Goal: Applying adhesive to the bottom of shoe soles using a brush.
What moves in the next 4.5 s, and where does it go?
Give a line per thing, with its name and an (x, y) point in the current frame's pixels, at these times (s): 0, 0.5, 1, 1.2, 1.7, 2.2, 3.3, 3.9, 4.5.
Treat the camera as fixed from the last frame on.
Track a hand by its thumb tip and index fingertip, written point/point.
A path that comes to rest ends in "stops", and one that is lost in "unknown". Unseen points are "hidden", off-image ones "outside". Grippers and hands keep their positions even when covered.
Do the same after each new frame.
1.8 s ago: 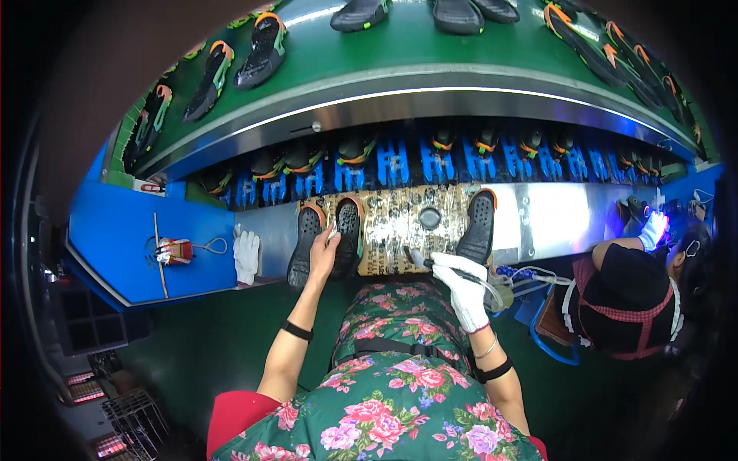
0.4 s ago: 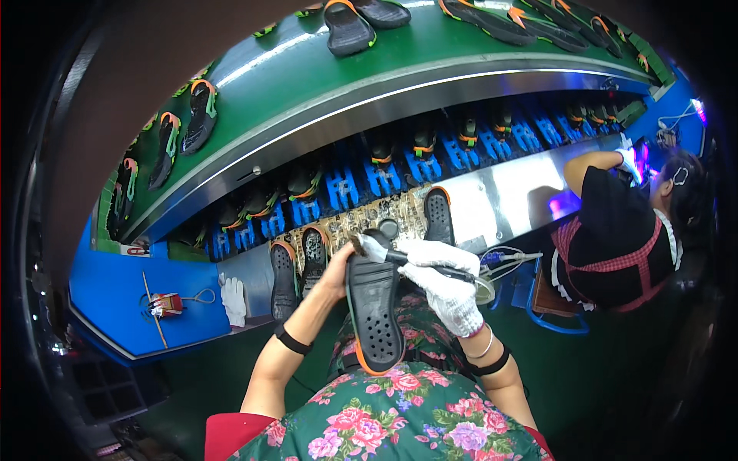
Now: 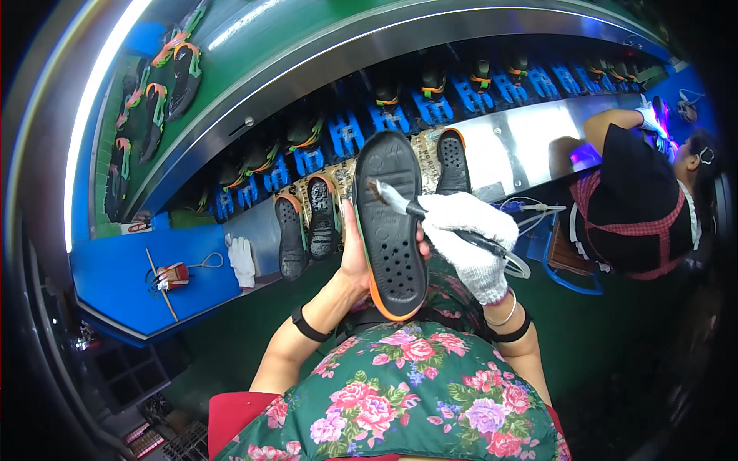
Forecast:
glue brush with feed tube: (417, 211) (415, 164) (376, 204) (407, 190) (388, 221) (402, 212) (419, 230) (414, 252) (410, 259)
black sole with orange and green trim: (390, 225) (402, 212) (400, 202) (398, 218) (390, 206) (391, 209) (390, 200) (380, 185) (371, 175)
left hand: (337, 202)/(416, 215) (353, 200)/(416, 185) (366, 219)/(416, 205) (351, 209)/(415, 197) (350, 208)/(412, 208) (343, 200)/(410, 193) (335, 184)/(419, 189) (310, 181)/(408, 174) (297, 179)/(404, 177)
right hand: (431, 231)/(430, 217) (420, 224)/(410, 190) (406, 258)/(395, 226) (419, 256)/(410, 220) (407, 257)/(393, 240) (423, 244)/(417, 229) (430, 270)/(419, 255) (429, 282)/(425, 272) (426, 283)/(427, 276)

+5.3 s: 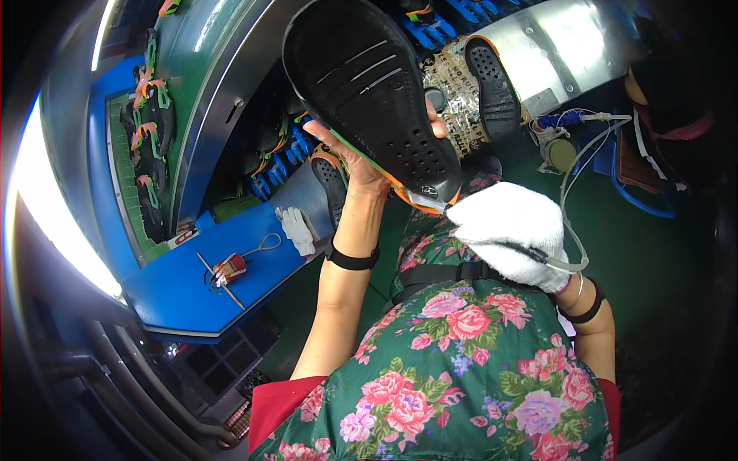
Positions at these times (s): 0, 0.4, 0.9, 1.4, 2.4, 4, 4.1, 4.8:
glue brush with feed tube: (447, 210) (456, 204) (457, 212) (461, 212) (441, 231) (429, 130) (422, 133) (419, 158)
black sole with orange and green trim: (371, 106) (379, 105) (376, 108) (378, 114) (477, 150) (455, 121) (450, 120) (406, 104)
left hand: (289, 136)/(417, 93) (296, 136)/(406, 73) (292, 141)/(423, 104) (297, 150)/(429, 116) (437, 105)/(472, 125) (414, 150)/(473, 132) (411, 149)/(472, 131) (359, 124)/(450, 85)
right hand: (469, 241)/(467, 233) (478, 234)/(477, 228) (478, 240)/(478, 233) (480, 242)/(479, 235) (470, 255)/(449, 254) (465, 204)/(440, 162) (470, 200)/(445, 159) (455, 189)/(438, 175)

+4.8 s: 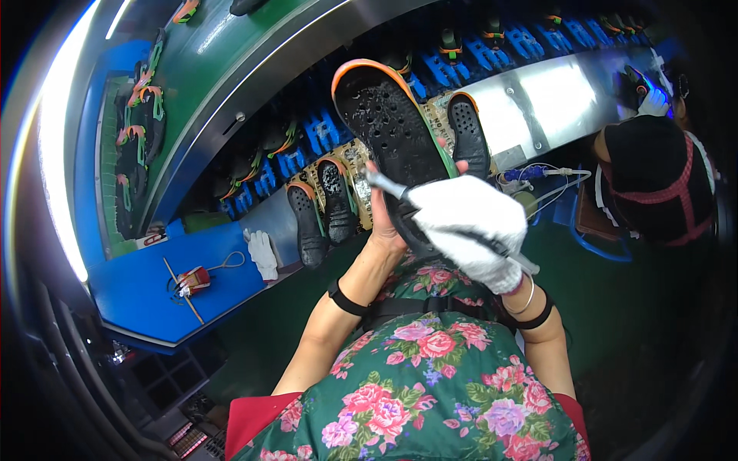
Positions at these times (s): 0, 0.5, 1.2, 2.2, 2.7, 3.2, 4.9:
glue brush with feed tube: (409, 196) (413, 189) (418, 225) (429, 227) (417, 253) (464, 133) (517, 170)
black sole with orange and green trim: (399, 150) (388, 129) (383, 134) (453, 156) (463, 163) (428, 164) (159, 101)
black sole with orange and green trim: (246, 5) (246, 5) (246, 5) hidden hidden hidden (284, 196)
left hand: (355, 161)/(437, 139) (343, 140)/(426, 109) (331, 142)/(417, 107) (391, 147)/(449, 152) (405, 144)/(446, 151) (400, 154)/(450, 157) (234, 153)/(239, 138)
right hand: (435, 224)/(424, 211) (430, 237)/(416, 226) (435, 265)/(423, 255) (450, 266)/(432, 257) (448, 275)/(430, 270) (472, 164)/(462, 154) (525, 175)/(525, 157)

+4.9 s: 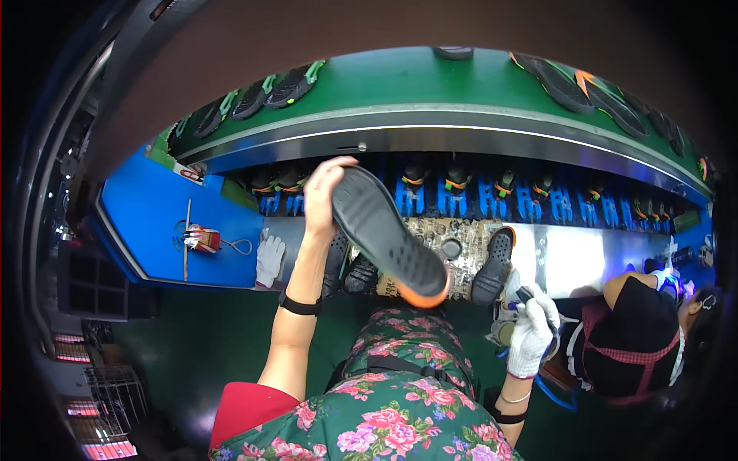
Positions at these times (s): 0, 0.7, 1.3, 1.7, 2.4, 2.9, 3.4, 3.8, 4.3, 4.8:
glue brush with feed tube: (525, 300) (470, 280) (480, 249) (470, 261) (461, 278) (469, 288) (454, 309) (458, 316) (472, 309) (474, 311)
black sole with orange and green trim: (389, 236) (432, 291) (461, 284) (463, 279) (455, 271) (454, 273) (466, 266) (472, 257) (491, 246) (500, 240)
left hand: (339, 172)/(348, 163) (392, 255)/(453, 283) (422, 257)/(468, 260) (407, 256)/(468, 265) (411, 257)/(468, 268) (399, 243)/(464, 261) (397, 233)/(470, 258) (389, 223)/(471, 243) (400, 216)/(478, 239) (413, 214)/(484, 252)
right hand: (529, 306)/(534, 293) (473, 296)/(478, 281) (463, 305)/(471, 277) (461, 314)/(470, 287) (465, 318)/(466, 301) (465, 325)/(465, 311) (451, 342)/(450, 328) (463, 342)/(467, 330) (473, 334)/(478, 328) (477, 334)/(481, 329)

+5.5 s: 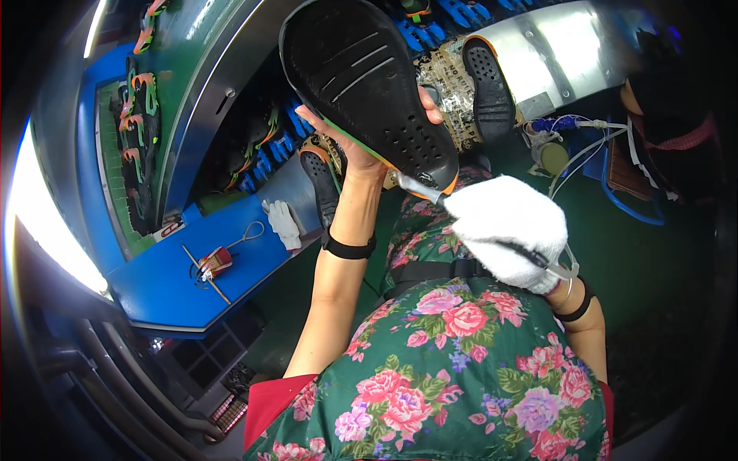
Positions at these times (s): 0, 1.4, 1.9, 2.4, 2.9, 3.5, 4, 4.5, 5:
glue brush with feed tube: (443, 201) (441, 213) (486, 147) (498, 160) (500, 92) (451, 147) (457, 126) (448, 177) (467, 182)
black sole with orange and green trim: (369, 98) (465, 138) (449, 147) (451, 123) (472, 140) (456, 127) (423, 91) (405, 79) (411, 77)
left hand: (285, 123)/(403, 71) (412, 80)/(475, 117) (419, 130)/(452, 128) (395, 129)/(447, 119) (429, 137)/(496, 129) (415, 134)/(484, 127) (376, 103)/(469, 74) (362, 90)/(447, 48) (361, 87)/(452, 51)
right hand: (464, 237)/(460, 228) (469, 249)/(450, 251) (500, 171)/(493, 156) (512, 190)/(504, 179) (515, 178)/(497, 143) (487, 193)/(474, 170) (473, 190)/(455, 169) (481, 209)/(470, 196) (488, 228)/(476, 222)

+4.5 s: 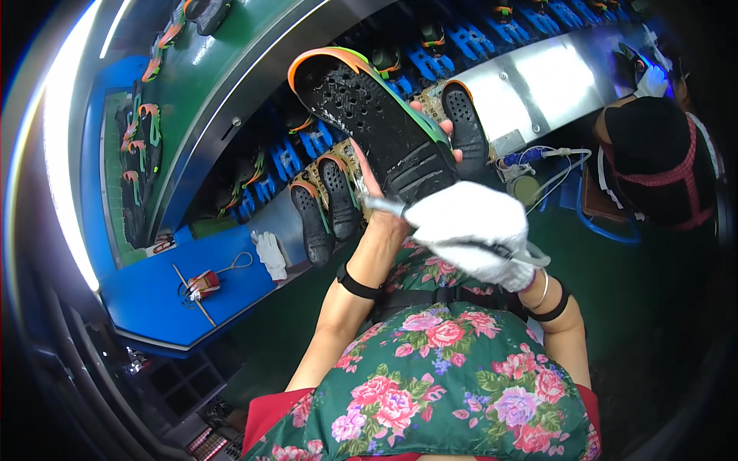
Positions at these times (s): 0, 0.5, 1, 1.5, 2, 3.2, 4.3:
glue brush with feed tube: (406, 211) (423, 215) (429, 243) (435, 230) (431, 240) (448, 192) (492, 163)
black sole with orange and green trim: (378, 129) (384, 129) (409, 138) (450, 152) (432, 136) (373, 173) (358, 178)
black sole with orange and green trim: (209, 14) (209, 14) (209, 14) (209, 14) (209, 14) (209, 14) (198, 107)
left hand: (343, 137)/(415, 102) (343, 136)/(418, 105) (352, 147)/(439, 129) (394, 144)/(453, 146) (394, 130)/(455, 134) (356, 190)/(382, 182) (171, 167)/(161, 169)
right hand: (434, 237)/(422, 225) (441, 253)/(429, 246) (450, 266)/(445, 259) (455, 271)/(440, 262) (459, 254)/(453, 247) (451, 197)/(445, 183) (502, 169)/(498, 152)

